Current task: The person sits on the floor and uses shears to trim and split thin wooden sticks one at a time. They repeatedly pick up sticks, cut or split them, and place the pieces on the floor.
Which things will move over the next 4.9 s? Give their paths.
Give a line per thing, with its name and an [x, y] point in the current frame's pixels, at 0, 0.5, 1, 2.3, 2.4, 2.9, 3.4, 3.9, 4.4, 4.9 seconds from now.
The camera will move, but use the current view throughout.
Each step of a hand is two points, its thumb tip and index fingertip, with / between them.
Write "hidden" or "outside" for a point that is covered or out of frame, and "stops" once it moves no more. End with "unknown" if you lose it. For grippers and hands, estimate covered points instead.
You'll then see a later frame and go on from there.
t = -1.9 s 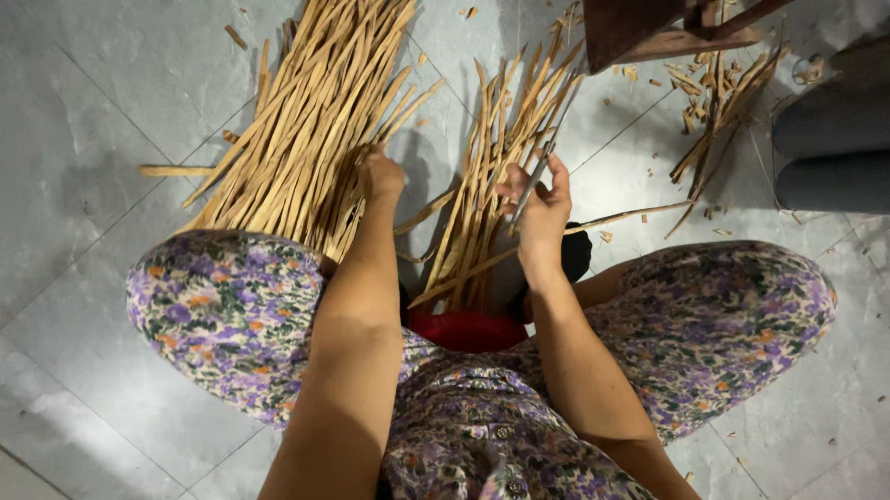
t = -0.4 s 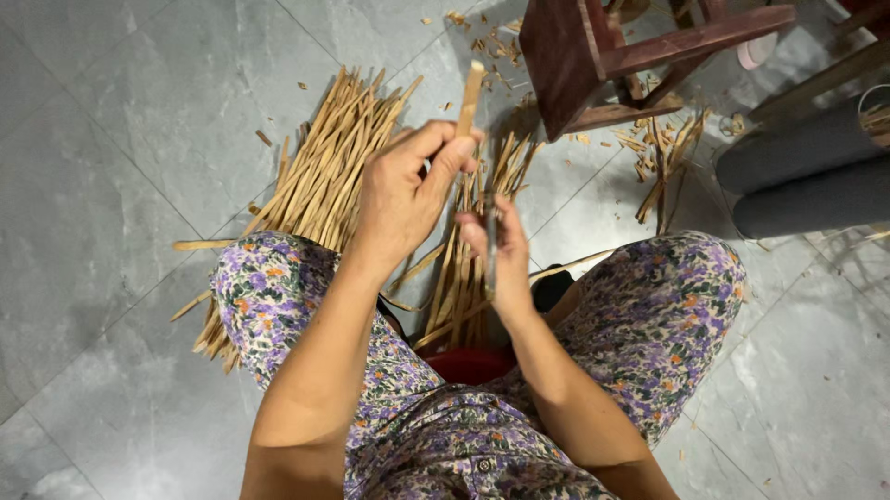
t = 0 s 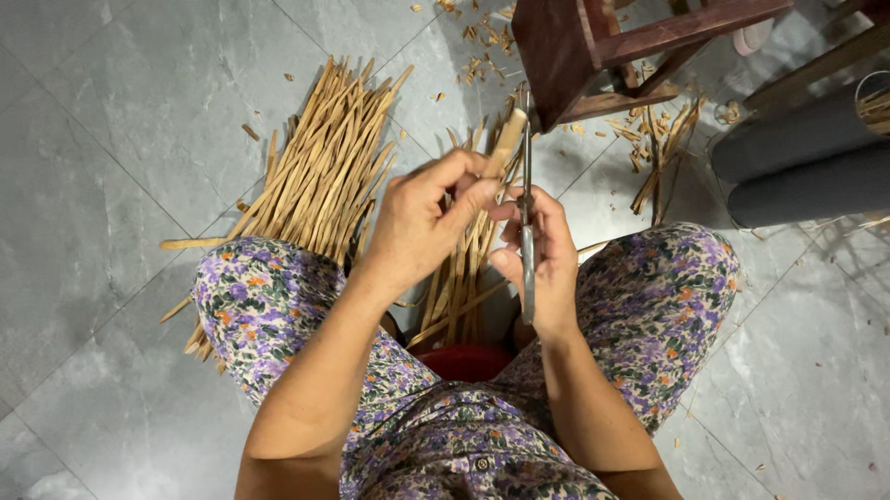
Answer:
large metal shears: [527, 204] [541, 206] [551, 203] [616, 180] [616, 181] [605, 173] [578, 172] [578, 184] [546, 198] [548, 200]
thin tan dried stick: [491, 174] [511, 191] [518, 199] [540, 97] [513, 119] [463, 216] hidden hidden hidden hidden
thin tan dried stick: hidden hidden hidden hidden hidden hidden [356, 233] [468, 126] [505, 193] [507, 247]
left hand: [493, 187]/[489, 173] [514, 207]/[504, 197] [513, 214]/[513, 192] [553, 103]/[536, 97] [527, 118]/[510, 114] [473, 259]/[451, 222] [380, 236]/[359, 231] [466, 126]/[479, 126] [510, 179]/[510, 173] [531, 199]/[527, 199]
right hand: [490, 251]/[519, 190] [502, 254]/[531, 195] [516, 246]/[540, 195] [585, 212]/[599, 179] [584, 213]/[599, 180] [578, 202]/[585, 177] [555, 197]/[563, 174] [549, 208]/[559, 180] [512, 234]/[533, 189] [516, 240]/[537, 192]

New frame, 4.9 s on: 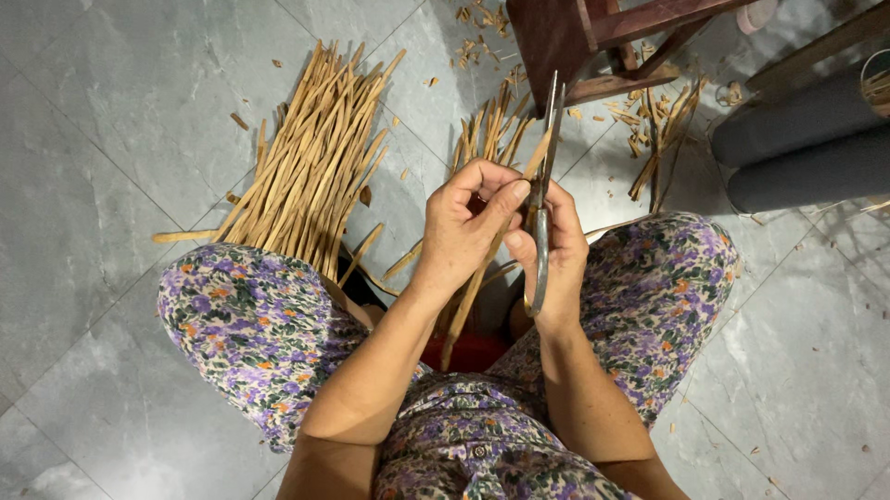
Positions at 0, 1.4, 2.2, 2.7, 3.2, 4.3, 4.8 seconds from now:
large metal shears: [540, 190] [549, 172] [525, 175] [552, 171] [489, 201] [528, 195] [525, 200]
thin tan dried stick: hidden hidden [369, 197] [492, 140] [491, 142] [494, 190] [495, 192]
left hand: [522, 189]/[518, 189] [432, 162]/[425, 152] [370, 187]/[364, 188] [490, 149]/[480, 143] [494, 141]/[490, 122] [493, 198]/[493, 182] [491, 196]/[490, 186]
right hand: [507, 232]/[528, 182] [512, 193]/[535, 173] [494, 199]/[514, 178] [505, 197]/[539, 169] [453, 223]/[470, 194] [492, 246]/[515, 189] [485, 253]/[519, 189]

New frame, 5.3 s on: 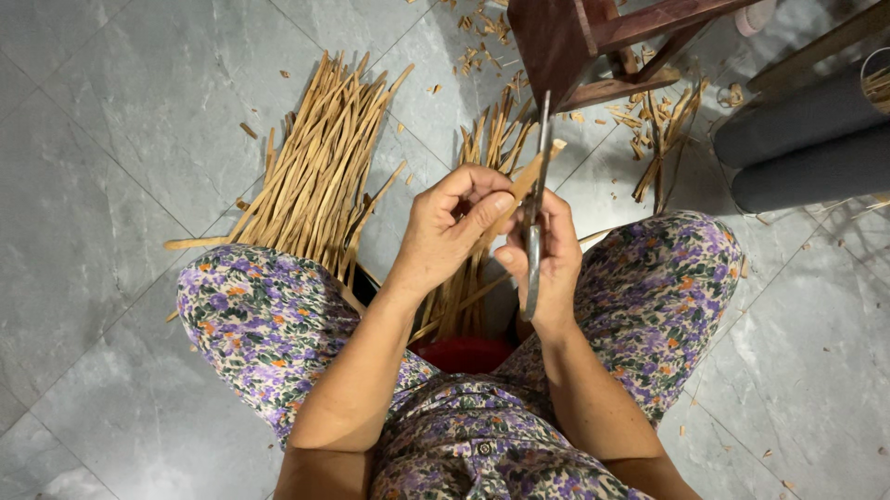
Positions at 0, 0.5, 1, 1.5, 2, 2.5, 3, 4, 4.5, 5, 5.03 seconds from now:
large metal shears: [535, 201] [572, 181] [605, 176] [600, 172] [568, 172] [582, 178] [608, 174] [557, 189] [560, 193] [558, 190] [547, 191]
thin tan dried stick: [506, 203] [511, 218] [419, 119] [454, 186] hidden hidden hidden hidden hidden hidden hidden
thin tan dried stick: [364, 214] [364, 214] [364, 214] [364, 214] [375, 203] [433, 142] [545, 185] [542, 188] [545, 192] [512, 183] [506, 185]
left hand: [506, 201]/[507, 193] [513, 232]/[509, 219] [429, 111]/[432, 88] [459, 182]/[452, 179] [383, 218]/[367, 196] [443, 151]/[442, 145] [508, 195]/[511, 199] [514, 199]/[520, 189] [520, 205]/[528, 193] [509, 189]/[511, 170] [507, 183]/[508, 164]
right hand: [499, 250]/[528, 190] [538, 211]/[559, 179] [575, 205]/[587, 172] [573, 202]/[580, 172] [543, 196]/[551, 173] [551, 205]/[562, 177] [553, 205]/[593, 169] [522, 229]/[544, 182] [529, 232]/[546, 190] [515, 225]/[544, 185] [504, 228]/[531, 187]

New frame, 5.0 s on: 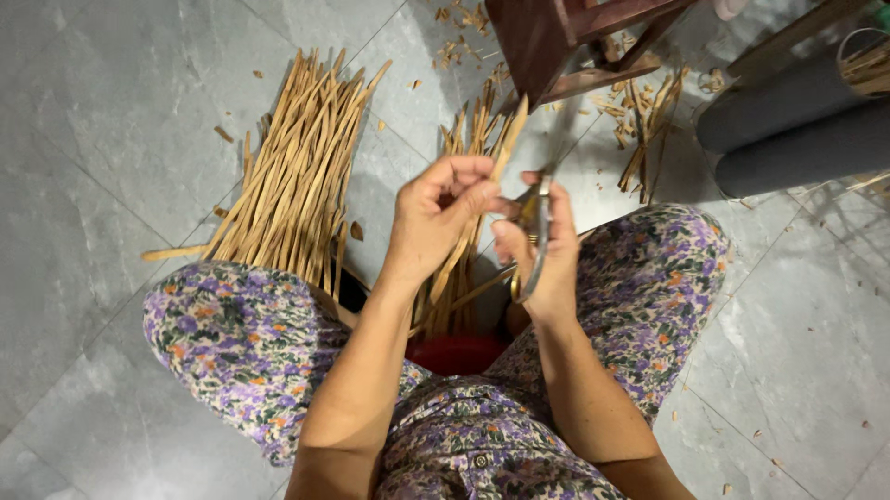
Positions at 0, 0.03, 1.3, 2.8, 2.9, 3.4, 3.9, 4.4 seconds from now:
large metal shears: [541, 187] [530, 188] [499, 180] [472, 201] [456, 220] [415, 258] [485, 191] [532, 193]
thin tan dried stick: hidden hidden [335, 238] [479, 138] [468, 143] [376, 145] [405, 158] [457, 193]
left hand: [491, 188]/[492, 169] [489, 182]/[489, 163] [367, 228]/[358, 232] [475, 154]/[475, 150] [464, 118]/[467, 111] outside [427, 76]/[456, 125] [496, 157]/[493, 219]
right hand: [498, 225]/[526, 183] [488, 228]/[514, 185] [475, 197]/[492, 179] [447, 208]/[463, 183] [433, 217]/[445, 197] [395, 268]/[399, 254] [461, 201]/[481, 169] [507, 245]/[523, 176]

